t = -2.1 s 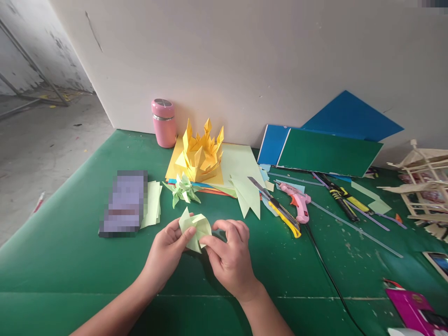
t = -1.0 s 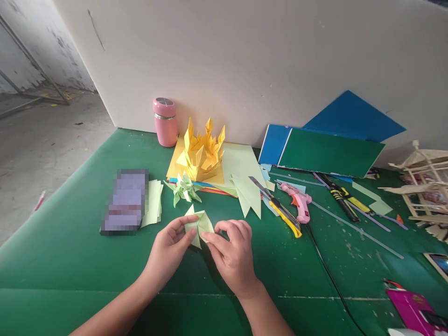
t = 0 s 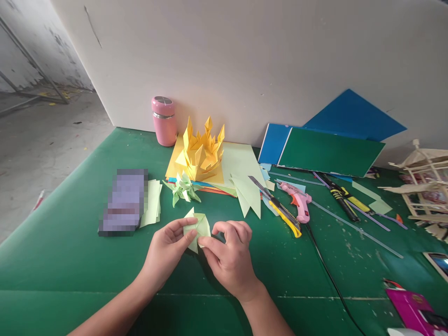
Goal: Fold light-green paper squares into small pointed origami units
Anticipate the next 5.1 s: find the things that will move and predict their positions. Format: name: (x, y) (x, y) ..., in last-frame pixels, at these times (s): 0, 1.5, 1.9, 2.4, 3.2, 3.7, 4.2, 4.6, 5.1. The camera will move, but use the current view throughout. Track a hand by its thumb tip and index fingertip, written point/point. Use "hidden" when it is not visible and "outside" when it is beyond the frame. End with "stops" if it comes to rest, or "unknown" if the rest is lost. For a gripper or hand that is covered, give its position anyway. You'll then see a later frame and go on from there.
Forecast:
light-green folded origami paper: (198, 229) (199, 234) (200, 238) (204, 242) (204, 240) (201, 238) (203, 241) (196, 243) (201, 238)
left hand: (201, 228)/(197, 221) (201, 234)/(197, 225) (205, 237)/(197, 226) (207, 241)/(203, 228) (210, 241)/(202, 226) (208, 239)/(198, 225) (207, 234)/(202, 226) (200, 226)/(187, 210) (204, 230)/(194, 226)
right hand: (206, 238)/(200, 243) (219, 234)/(214, 224) (208, 234)/(211, 242) (211, 231)/(222, 248) (214, 229)/(223, 250) (207, 234)/(218, 253) (206, 234)/(223, 251) (202, 239)/(213, 255) (208, 233)/(213, 244)

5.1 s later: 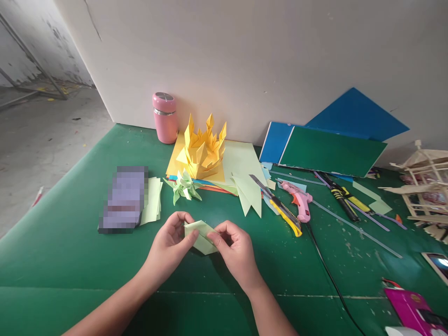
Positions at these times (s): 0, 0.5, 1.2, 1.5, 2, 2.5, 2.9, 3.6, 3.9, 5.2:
light-green folded origami paper: (202, 236) (201, 235) (203, 233) (203, 230) (208, 229) (208, 232) (208, 232) (200, 234) (204, 232) (208, 228)
left hand: (206, 228)/(195, 224) (202, 223)/(197, 225) (199, 221)/(193, 226) (198, 222)/(195, 220) (187, 227)/(196, 239) (196, 234)/(204, 239) (198, 233)/(206, 234) (195, 234)/(198, 228) (196, 233)/(198, 231) (201, 232)/(204, 238)
right hand: (208, 231)/(213, 242) (213, 228)/(213, 233) (211, 230)/(208, 233) (219, 224)/(209, 226) (229, 229)/(218, 234) (223, 227)/(217, 230) (227, 223)/(219, 225) (211, 229)/(197, 223) (221, 229)/(209, 225) (217, 230)/(213, 238)

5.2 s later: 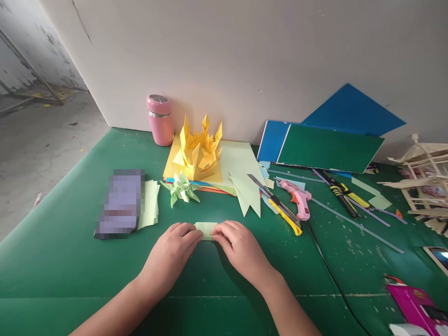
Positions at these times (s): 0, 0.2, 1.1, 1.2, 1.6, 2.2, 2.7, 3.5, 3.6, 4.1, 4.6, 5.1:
left hand: (199, 235)/(202, 241) (198, 233)/(200, 238) (196, 230)/(200, 238) (196, 229)/(200, 237) (192, 230)/(202, 234) (191, 232)/(202, 238) (184, 247)/(205, 241) (203, 234)/(203, 243) (202, 234)/(203, 237) (203, 233)/(205, 235) (197, 228)/(207, 235) (198, 229)/(202, 236)
right hand: (216, 232)/(211, 240) (216, 232)/(214, 241) (215, 233)/(215, 241) (216, 232)/(215, 241) (216, 232)/(214, 240) (217, 232)/(212, 237) (220, 232)/(208, 240) (219, 226)/(210, 218) (212, 232)/(206, 223) (215, 231)/(207, 227) (213, 227)/(207, 232) (214, 231)/(206, 233)

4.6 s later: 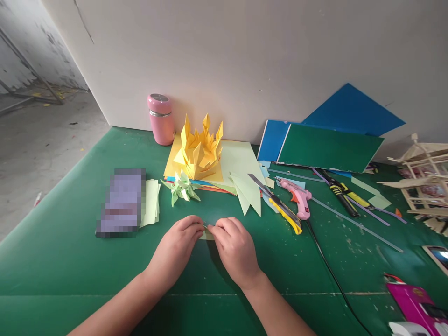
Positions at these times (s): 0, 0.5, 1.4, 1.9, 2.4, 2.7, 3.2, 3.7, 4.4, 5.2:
left hand: (198, 227)/(208, 234) (199, 228)/(203, 234) (199, 229)/(203, 231) (197, 229)/(203, 238) (197, 230)/(202, 238) (197, 233)/(209, 235) (193, 236)/(208, 234) (205, 239)/(210, 237) (199, 241)/(211, 236) (196, 245)/(213, 236)
right hand: (214, 226)/(208, 231) (215, 229)/(207, 231) (213, 232)/(208, 234) (213, 233)/(207, 235) (214, 233)/(207, 233) (212, 233)/(208, 238) (220, 231)/(212, 232) (224, 231)/(212, 231) (235, 227)/(217, 221) (226, 225)/(219, 228)

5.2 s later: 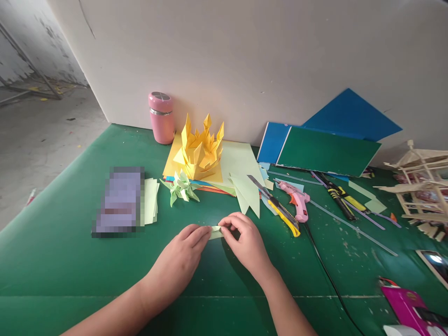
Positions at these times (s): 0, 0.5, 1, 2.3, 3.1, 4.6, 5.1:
left hand: (195, 246)/(212, 237) (193, 247)/(216, 233) (193, 247)/(215, 233) (194, 242)/(217, 237) (195, 243)/(220, 238) (194, 244)/(218, 239) (202, 238)/(215, 238)

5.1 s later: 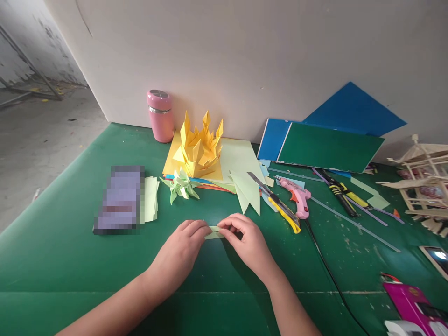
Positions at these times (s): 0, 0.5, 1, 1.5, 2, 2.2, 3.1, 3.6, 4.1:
left hand: (202, 235)/(215, 235) (203, 234)/(203, 240) (202, 240)/(201, 237) (206, 232)/(214, 228) (225, 226)/(219, 224) (224, 224)/(220, 227) (219, 226)/(212, 240) stops
right hand: (221, 227)/(219, 233) (218, 229)/(217, 235) (217, 229)/(212, 230) (215, 228)/(210, 235) (225, 222)/(222, 212) (225, 222)/(221, 213) (219, 231)/(217, 230) (218, 235)/(215, 236) (218, 231)/(216, 232)

